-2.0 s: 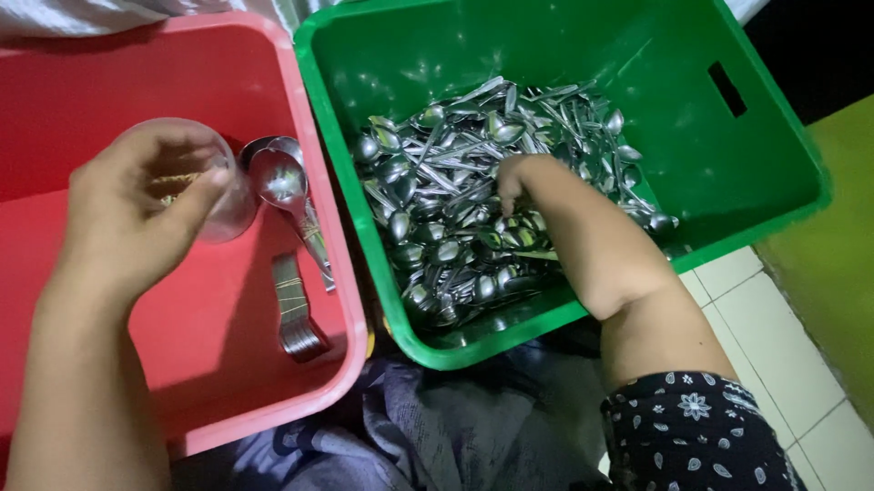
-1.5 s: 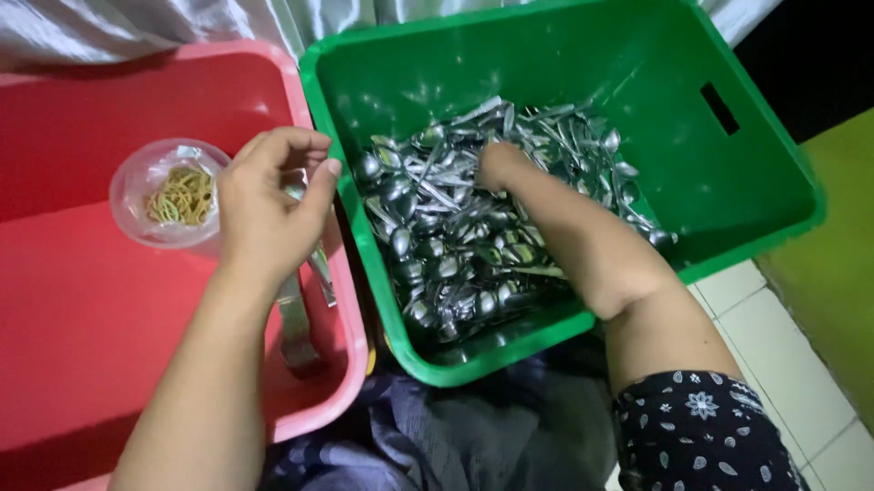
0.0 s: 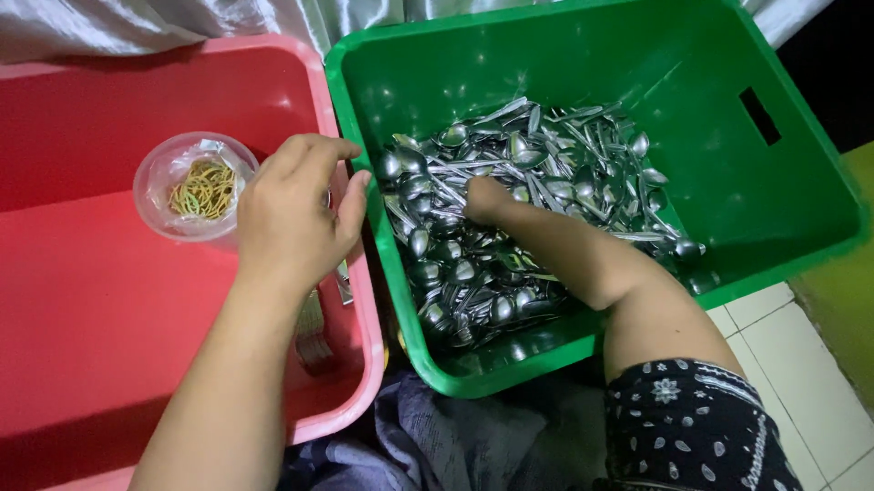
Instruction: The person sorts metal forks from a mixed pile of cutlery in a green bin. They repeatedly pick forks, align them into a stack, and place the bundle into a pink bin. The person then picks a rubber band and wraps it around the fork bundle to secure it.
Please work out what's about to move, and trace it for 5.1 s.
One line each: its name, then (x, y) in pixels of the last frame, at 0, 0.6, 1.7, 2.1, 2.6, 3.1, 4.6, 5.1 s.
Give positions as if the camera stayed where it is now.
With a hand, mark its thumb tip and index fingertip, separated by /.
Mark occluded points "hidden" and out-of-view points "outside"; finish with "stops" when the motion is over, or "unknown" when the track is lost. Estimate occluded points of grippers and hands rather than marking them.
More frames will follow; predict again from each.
stack of metal spoons: hidden (549, 70) (476, 111) (473, 119) (468, 127) (464, 136) (440, 150) (417, 167)
left hand: (352, 176)/(349, 152) (360, 185)/(358, 160) (394, 215)/(397, 193) (396, 214)/(400, 196) (393, 213)/(397, 195) (397, 211)/(403, 191) (459, 228)/(441, 162) (449, 233)/(449, 223)
right hand: (475, 211)/(474, 206) (541, 63)/(549, 63) (483, 122)/(486, 109) (489, 176)/(496, 181) (485, 173)/(474, 177) (471, 152)/(476, 151) (425, 111)/(442, 115) (381, 120)/(398, 134)

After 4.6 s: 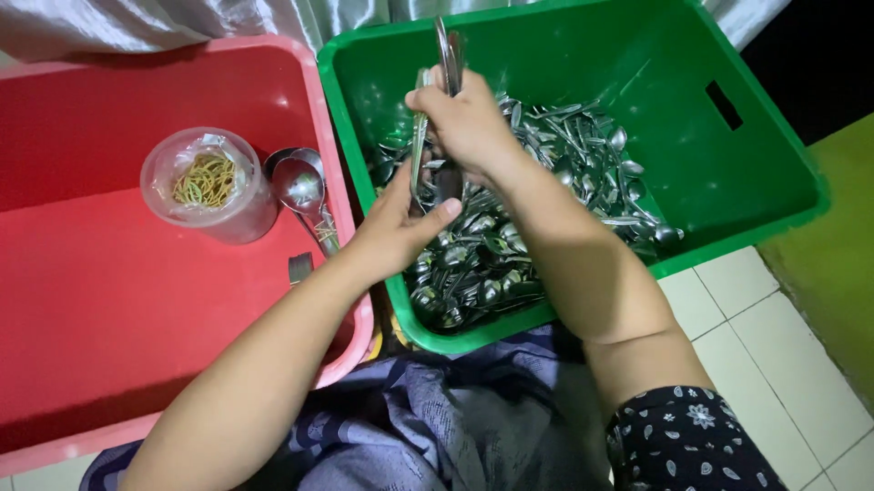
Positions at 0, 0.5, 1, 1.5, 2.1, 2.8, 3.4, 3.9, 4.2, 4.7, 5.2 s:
stack of metal spoons: (432, 136) (410, 152) (406, 170) (417, 157) (401, 164) stops
left hand: (451, 209)/(432, 149) (441, 215)/(441, 206) (431, 197)/(428, 195) (426, 189)/(429, 214) (414, 194)/(421, 209) (414, 192)/(421, 203) (410, 188)/(415, 199) (410, 188)/(415, 200) (407, 188)/(413, 202) (411, 186)/(415, 201) (415, 187)/(416, 199)
right hand: (416, 100)/(432, 103) (376, 107)/(392, 121) (391, 157)/(388, 137) (429, 74)/(409, 108) (469, 265)/(453, 246) (451, 216)/(435, 209) (479, 155)/(472, 142) (488, 233)/(485, 229) (460, 219)/(461, 216) (474, 153)/(464, 133) (452, 192)/(464, 181)

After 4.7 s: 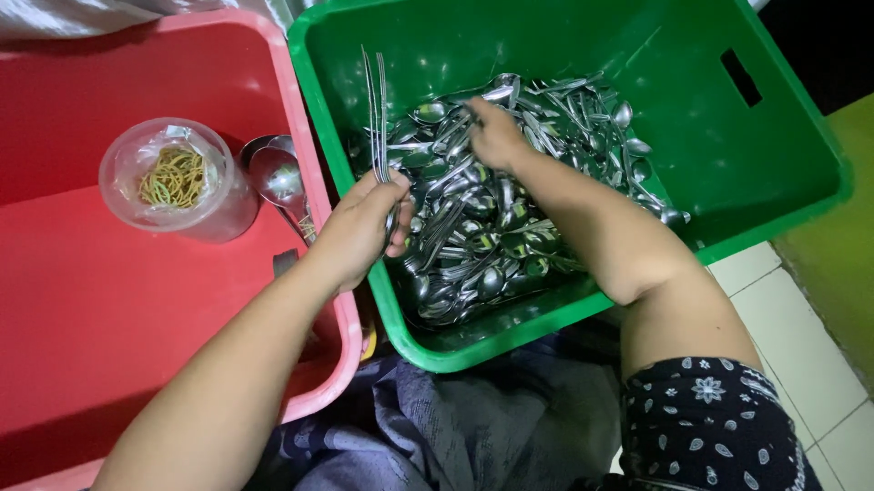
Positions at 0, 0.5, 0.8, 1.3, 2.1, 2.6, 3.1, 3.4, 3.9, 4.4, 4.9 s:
right hand: (470, 135)/(459, 113) (448, 177)/(460, 165) (437, 103)/(444, 105) (508, 72)/(501, 77) (501, 199)/(512, 179) (563, 24)/(580, 43) (594, 12)/(571, 48) (533, 31)/(550, 78) (449, 212)/(463, 214) (439, 181)/(450, 180) (436, 170)/(444, 171)

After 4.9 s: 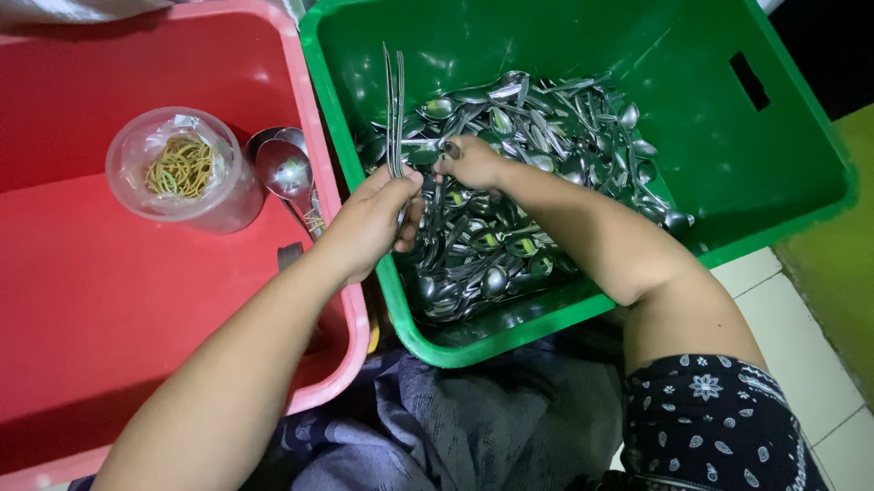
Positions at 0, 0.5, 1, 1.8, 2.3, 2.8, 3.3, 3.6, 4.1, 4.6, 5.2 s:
stack of metal spoons: (395, 147) (395, 146) (398, 149) (377, 133) (428, 145) (399, 143) (384, 151) stops
left hand: (417, 173)/(422, 187) (417, 171)/(418, 187) (419, 176)/(424, 189) (419, 178)/(419, 161) (468, 220)/(453, 148) (420, 154)/(431, 166) (401, 160)/(416, 162) stops
right hand: (441, 167)/(448, 168) (466, 152)/(481, 154) (460, 186)/(471, 188) (479, 60)/(477, 69) (434, 56)/(425, 80) (431, 99)/(456, 130) (439, 209)/(454, 211) (431, 205)/(438, 202) (432, 192)/(435, 176) (433, 182)/(450, 182) (429, 185)/(428, 186)

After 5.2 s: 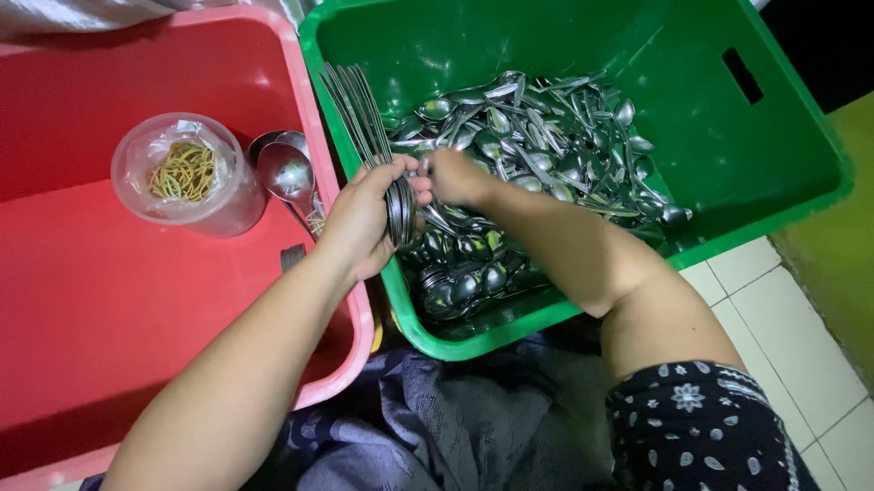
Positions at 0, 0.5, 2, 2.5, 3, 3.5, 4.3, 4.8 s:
left hand: (395, 160)/(409, 163) (398, 167)/(409, 168) (396, 163)/(407, 163) (395, 161)/(407, 162) (398, 164)/(409, 164) (397, 160)/(409, 161) (422, 176)/(410, 162) (410, 158)/(405, 141)
right hand: (425, 183)/(424, 184) (416, 178)/(415, 187) (433, 137)/(436, 136) (434, 184)/(444, 186) (433, 199)/(430, 201) (423, 175)/(422, 174) (414, 212)/(416, 209) (425, 105)/(440, 115)

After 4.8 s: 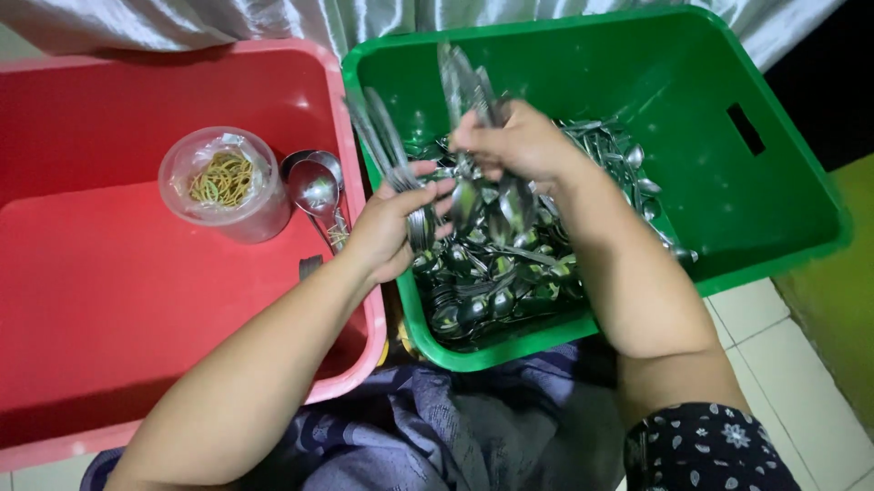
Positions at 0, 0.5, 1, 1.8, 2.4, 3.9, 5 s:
stack of metal spoons: (399, 170) (409, 174) (418, 181) (434, 185) (454, 185) (398, 174) (398, 173)
left hand: (434, 181)/(429, 166) (448, 199)/(441, 185) (459, 212)/(444, 189) (458, 227)/(459, 200) (471, 262)/(473, 227) (426, 179)/(420, 165) (430, 184)/(419, 171)
right hand: (452, 134)/(464, 144) (414, 152)/(418, 144) (448, 126)/(440, 115) (485, 100)/(455, 135) (510, 92)/(490, 121) (430, 220)/(430, 210) (437, 189)/(442, 188)

